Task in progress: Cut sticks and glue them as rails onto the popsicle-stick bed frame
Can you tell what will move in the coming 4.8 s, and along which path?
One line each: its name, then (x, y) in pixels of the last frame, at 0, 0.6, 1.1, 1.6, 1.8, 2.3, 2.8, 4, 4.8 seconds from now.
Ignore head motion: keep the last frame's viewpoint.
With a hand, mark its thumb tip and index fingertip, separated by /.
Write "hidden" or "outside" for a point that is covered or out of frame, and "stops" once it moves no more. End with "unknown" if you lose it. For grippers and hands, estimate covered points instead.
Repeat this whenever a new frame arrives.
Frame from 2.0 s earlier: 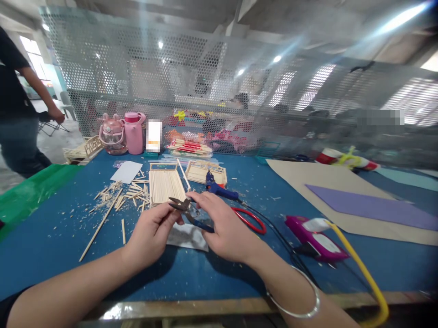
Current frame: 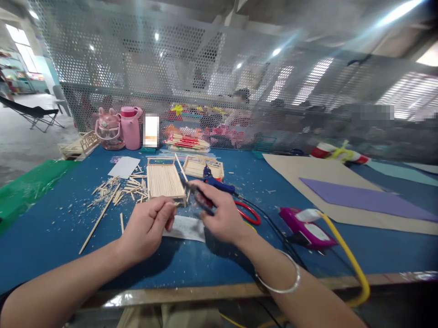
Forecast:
blue-handled cutting pliers: (198, 197) (202, 203) (186, 212) stops
red and yellow scissors: (244, 212) (244, 212) (223, 211) (219, 210) (228, 212) (241, 168) (195, 202) (187, 218) (185, 216)
left hand: (172, 203)/(170, 225) (171, 202)/(175, 212) (179, 207)/(181, 220) (196, 238)/(194, 244) (194, 236)/(195, 242) (175, 199)/(179, 205) (173, 198)/(178, 201) (173, 206)/(181, 214) (173, 201)/(177, 216)
right hand: (205, 209)/(188, 183) (199, 216)/(205, 202) (233, 205)/(231, 211) (234, 216)/(225, 201) (250, 222)/(232, 200) (228, 183)/(227, 169) (190, 208)/(191, 190) (180, 234)/(176, 201) (178, 234)/(176, 203)

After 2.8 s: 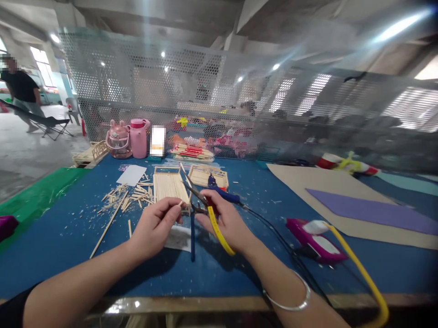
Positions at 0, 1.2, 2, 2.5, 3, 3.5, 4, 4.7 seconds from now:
red and yellow scissors: (208, 208) (202, 220) (200, 218) (204, 220) (201, 221) (201, 224) (205, 216) (208, 220)
short wooden stick: (180, 204) hidden hidden hidden hidden (183, 220) (176, 211) (188, 223)
left hand: (181, 206)/(185, 209) (181, 214)/(188, 222) (181, 209)/(185, 224) (181, 214)/(186, 224) (185, 216)/(185, 231) (187, 215)/(184, 233) (175, 197)/(168, 202) (189, 222)/(194, 232)
right hand: (196, 216)/(197, 199) (188, 241)/(183, 209) (186, 241)/(183, 211) (188, 252)/(185, 207) (190, 257)/(184, 210) (188, 249)/(184, 216) (190, 218)/(192, 210) (191, 218)/(193, 205)

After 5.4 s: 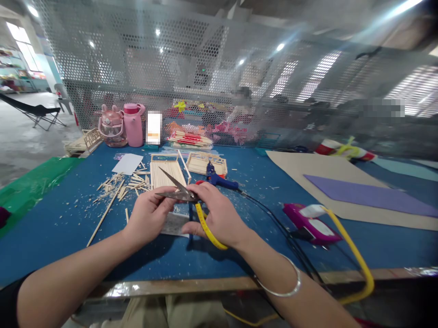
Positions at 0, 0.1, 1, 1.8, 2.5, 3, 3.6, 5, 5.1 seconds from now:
left hand: (177, 195)/(181, 193) (177, 197)/(182, 195) (177, 197)/(183, 197) (171, 200)/(180, 199) (167, 203)/(179, 200) (177, 196)/(183, 201) (174, 201)/(181, 204) (170, 205)/(180, 215) (171, 204)/(179, 214)
right hand: (178, 233)/(185, 189) (178, 233)/(185, 190) (183, 237)/(182, 197) (180, 245)/(184, 194) (179, 247)/(184, 195) (183, 235)/(183, 196) (181, 244)/(184, 193) (182, 245)/(184, 196) (183, 242)/(185, 196)

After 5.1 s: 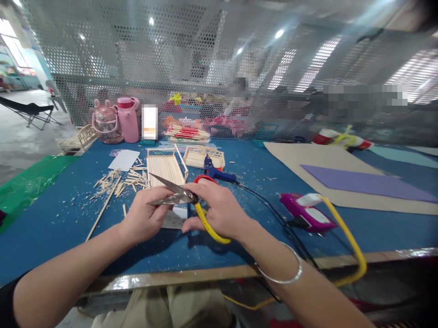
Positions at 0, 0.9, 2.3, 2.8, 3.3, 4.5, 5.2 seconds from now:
red and yellow scissors: (194, 199) (244, 210) (248, 207) stops
short wooden stick: hidden (179, 187) (178, 186) (168, 179) stops
left hand: (168, 197)/(176, 208) (175, 194)/(183, 188) (171, 186)/(179, 176) (135, 159)/(140, 162) (147, 175)/(150, 179) (149, 179)/(149, 182) (150, 178)/(150, 181)
right hand: (180, 234)/(182, 189) (248, 216)/(241, 204) (189, 188)/(185, 183) (182, 178)/(180, 178) (180, 176)/(179, 178) (184, 175)/(183, 175) (184, 175)/(184, 179)

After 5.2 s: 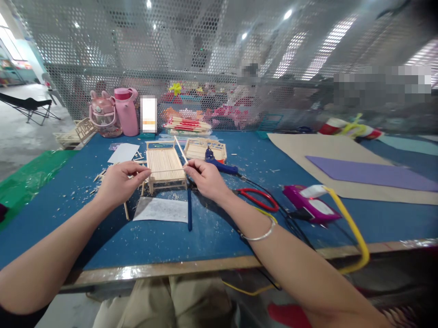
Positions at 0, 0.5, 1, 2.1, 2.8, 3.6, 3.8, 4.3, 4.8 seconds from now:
left hand: (150, 172)/(149, 175) (149, 172)/(150, 175) (149, 172)/(151, 175) (149, 172)/(149, 174) (149, 172)/(149, 175) (134, 159)/(146, 167) (141, 164)/(149, 170) (150, 172)/(152, 174) (145, 168)/(148, 171)
right hand: (185, 168)/(185, 173) (184, 168)/(183, 170) (183, 171)/(183, 171) (182, 169)/(183, 172) (199, 155)/(191, 160) (181, 170)/(182, 174) (181, 170)/(183, 173) (188, 173)/(184, 169) (196, 169)/(196, 164)

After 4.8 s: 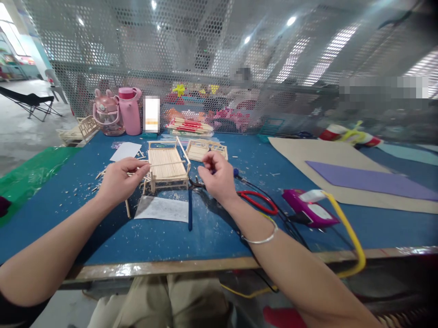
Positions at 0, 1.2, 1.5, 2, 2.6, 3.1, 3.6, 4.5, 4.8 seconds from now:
short wooden stick: (166, 165) (195, 193) (195, 198) (203, 184) (197, 198) (196, 193) (193, 197) (195, 189) (194, 190)
left hand: (148, 167)/(150, 170) (174, 209)/(178, 210) stops
right hand: (198, 170)/(198, 165) (186, 198)/(187, 207) (187, 200)/(187, 208) (193, 189)/(196, 197) (187, 201)/(188, 210) (185, 199)/(187, 209) (185, 198)/(185, 206) (186, 196)/(187, 205) (185, 194)/(186, 203)

